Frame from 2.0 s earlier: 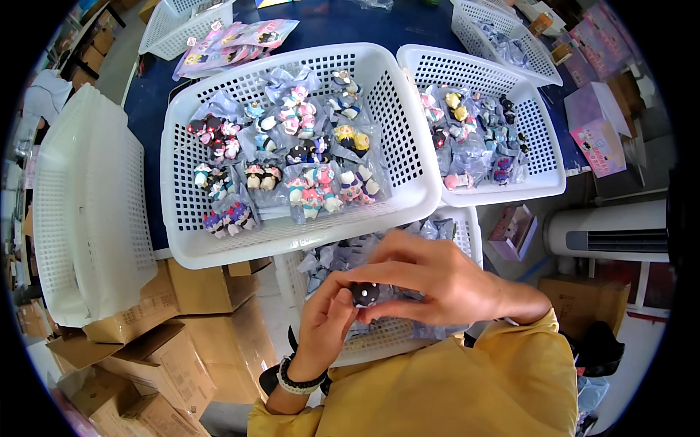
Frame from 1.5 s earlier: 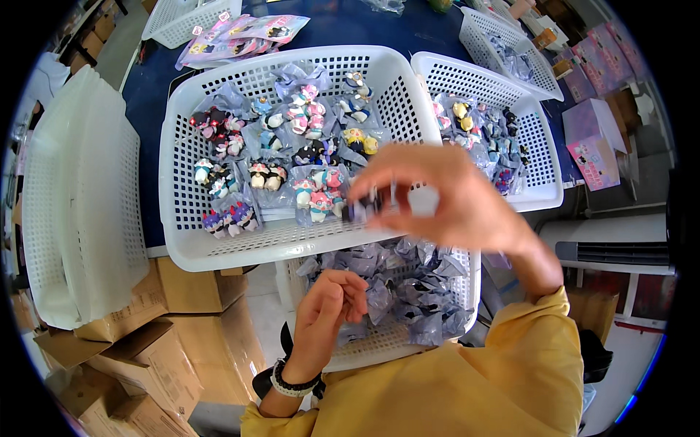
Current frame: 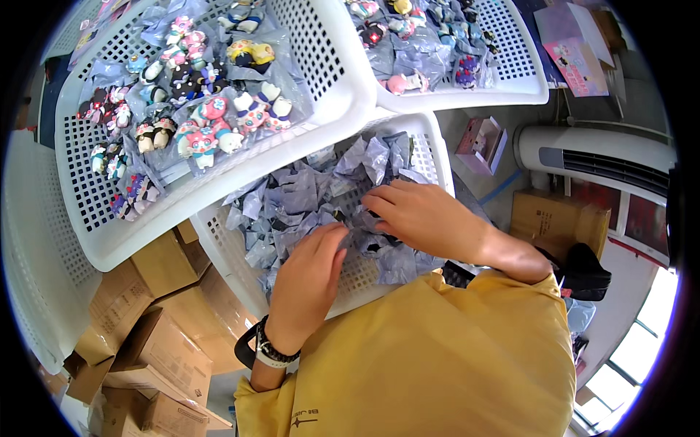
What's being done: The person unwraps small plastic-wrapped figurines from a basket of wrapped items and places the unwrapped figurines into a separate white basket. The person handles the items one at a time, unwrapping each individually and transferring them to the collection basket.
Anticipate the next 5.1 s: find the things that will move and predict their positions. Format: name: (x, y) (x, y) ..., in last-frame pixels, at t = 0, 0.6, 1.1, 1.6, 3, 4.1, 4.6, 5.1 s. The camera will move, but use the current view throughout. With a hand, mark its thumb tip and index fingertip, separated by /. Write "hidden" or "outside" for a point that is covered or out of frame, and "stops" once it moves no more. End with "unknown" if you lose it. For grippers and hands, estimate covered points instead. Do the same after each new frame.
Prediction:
black, teal and white figurine: hidden hidden (351, 255) (352, 262) (144, 142) (113, 178) (107, 182) (109, 190)
gray plastic wrapper: (364, 227) (347, 241) (347, 260) (346, 265) (310, 238) hidden hidden hidden
left hand: (341, 250)/(343, 234) (354, 254)/(337, 216) (354, 254)/(344, 232) (348, 254)/(351, 238) (327, 256)/(309, 237) (326, 258)/(321, 244) (325, 259)/(322, 244) (319, 268)/(325, 243)
right hand: (381, 230)/(379, 213) (380, 241)/(368, 232) (392, 252)/(374, 248) (385, 264)/(365, 247) (153, 152)/(121, 140) (116, 183)/(103, 171) (108, 171)/(95, 163) (377, 235)/(365, 217)

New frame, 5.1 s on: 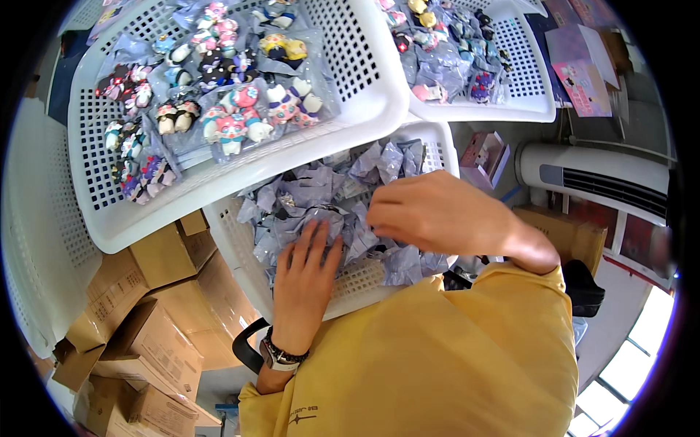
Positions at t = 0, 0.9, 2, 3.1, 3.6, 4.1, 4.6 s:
black and purple figurine: hidden (371, 278) (370, 260) (351, 127) (234, 58) (231, 59) (227, 60)
gray plastic wrapper: (361, 235) (378, 267) (358, 260) (363, 249) (361, 244) (361, 248) hidden
left hand: (327, 267)/(334, 243) (381, 268)/(369, 247) (361, 270)/(362, 255) (356, 264)/(352, 251) (352, 264)/(347, 252) (350, 266)/(347, 254) (337, 289)/(332, 269)
right hand: (389, 236)/(380, 217) (405, 271)/(396, 250) (394, 271)/(376, 244) (344, 168)/(318, 113) (238, 69)/(219, 47) (244, 66)/(215, 40) (407, 254)/(405, 241)

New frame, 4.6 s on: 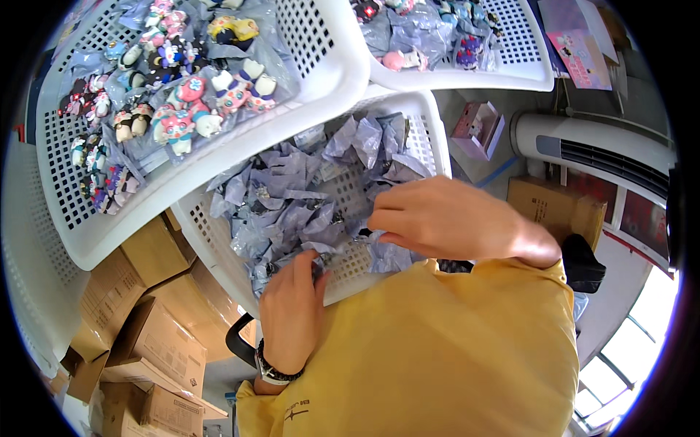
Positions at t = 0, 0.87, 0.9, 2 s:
figurine in gray plastic wrap: (374, 236) (348, 259) (346, 259) (333, 267)
left hand: (322, 278)/(314, 259) (362, 257)/(348, 217) (360, 257)/(347, 219) (308, 257)/(323, 223)
right hand: (392, 242)/(389, 228) (371, 252)/(359, 238) (370, 256)/(360, 242) (365, 265)/(352, 246)

